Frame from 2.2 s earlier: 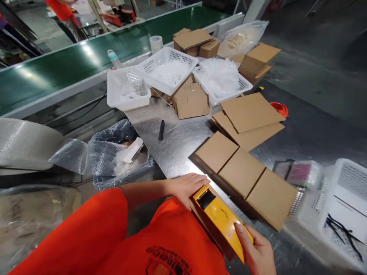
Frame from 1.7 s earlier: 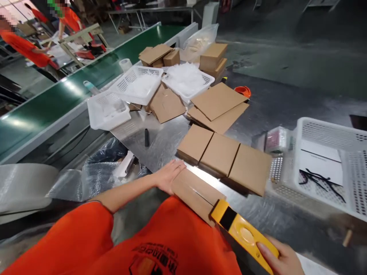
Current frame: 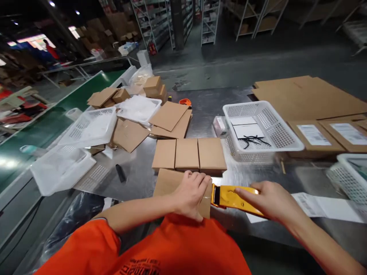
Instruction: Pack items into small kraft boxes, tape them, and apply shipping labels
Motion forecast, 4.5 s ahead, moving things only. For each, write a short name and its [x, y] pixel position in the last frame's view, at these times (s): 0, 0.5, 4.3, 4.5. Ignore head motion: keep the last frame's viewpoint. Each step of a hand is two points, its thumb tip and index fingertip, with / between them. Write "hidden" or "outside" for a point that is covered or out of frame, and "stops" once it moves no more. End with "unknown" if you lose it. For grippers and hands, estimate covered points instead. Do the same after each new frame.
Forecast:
yellow tape dispenser: [236, 199] [286, 184] [242, 172] [242, 172]
white paper bag with black handles: [248, 134] [248, 134] [212, 182] [188, 177]
left hand: [205, 221]/[213, 179] [205, 214]/[206, 167] [194, 167]/[203, 162] [163, 165]/[165, 173]
right hand: [236, 190]/[258, 207] [269, 178]/[281, 195] unknown

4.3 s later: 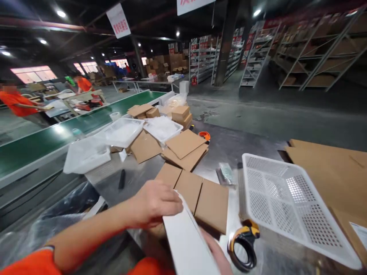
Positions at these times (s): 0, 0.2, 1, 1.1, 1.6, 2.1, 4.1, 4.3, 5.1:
small kraft box: [158, 238] [158, 238] [161, 242] [162, 243] [164, 236] [167, 235] [154, 244] [157, 241] [162, 234]
white paper bag with black handles: [188, 241] [164, 221] [166, 234] [167, 236] [169, 237] [173, 237] hidden hidden hidden
bubble-wrapped small item: [227, 173] [227, 173] [227, 173] [227, 173] [227, 173] [227, 173] [169, 235] [164, 231] [161, 231]
left hand: [174, 214]/[186, 212] [146, 198]/[145, 206] [166, 234]/[169, 228] [164, 232]/[167, 229] [167, 231]/[173, 228] [168, 226]/[167, 226] unknown

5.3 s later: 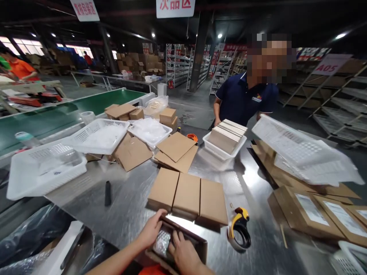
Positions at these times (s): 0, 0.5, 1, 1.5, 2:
bubble-wrapped small item: [163, 242] [169, 242] [166, 241] [175, 248] [175, 248]
left hand: [159, 223]/[167, 213] [159, 221]/[165, 205] [160, 223]/[166, 212] [161, 230]/[166, 216] [169, 240]/[165, 209]
right hand: [175, 252]/[168, 241] [178, 252]/[165, 244] [173, 251]/[164, 239] [200, 253]/[200, 234] [189, 249]/[200, 235]

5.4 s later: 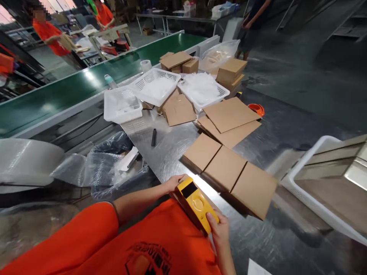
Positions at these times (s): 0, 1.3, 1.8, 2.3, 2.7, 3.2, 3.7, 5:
yellow tape dispenser: [197, 203] [198, 204] [197, 203] [197, 202] [209, 218] [217, 223] [226, 234] outside
small kraft box: [189, 206] [193, 202] [195, 200] [190, 199] [192, 204] [184, 187] [179, 180] [225, 225]
left hand: [190, 189]/[191, 182] [177, 176]/[178, 179] [179, 182]/[182, 181] [177, 203]/[185, 176] [181, 204]/[195, 181] [171, 186]/[188, 168] [182, 202]/[199, 183] [229, 271]/[264, 228]

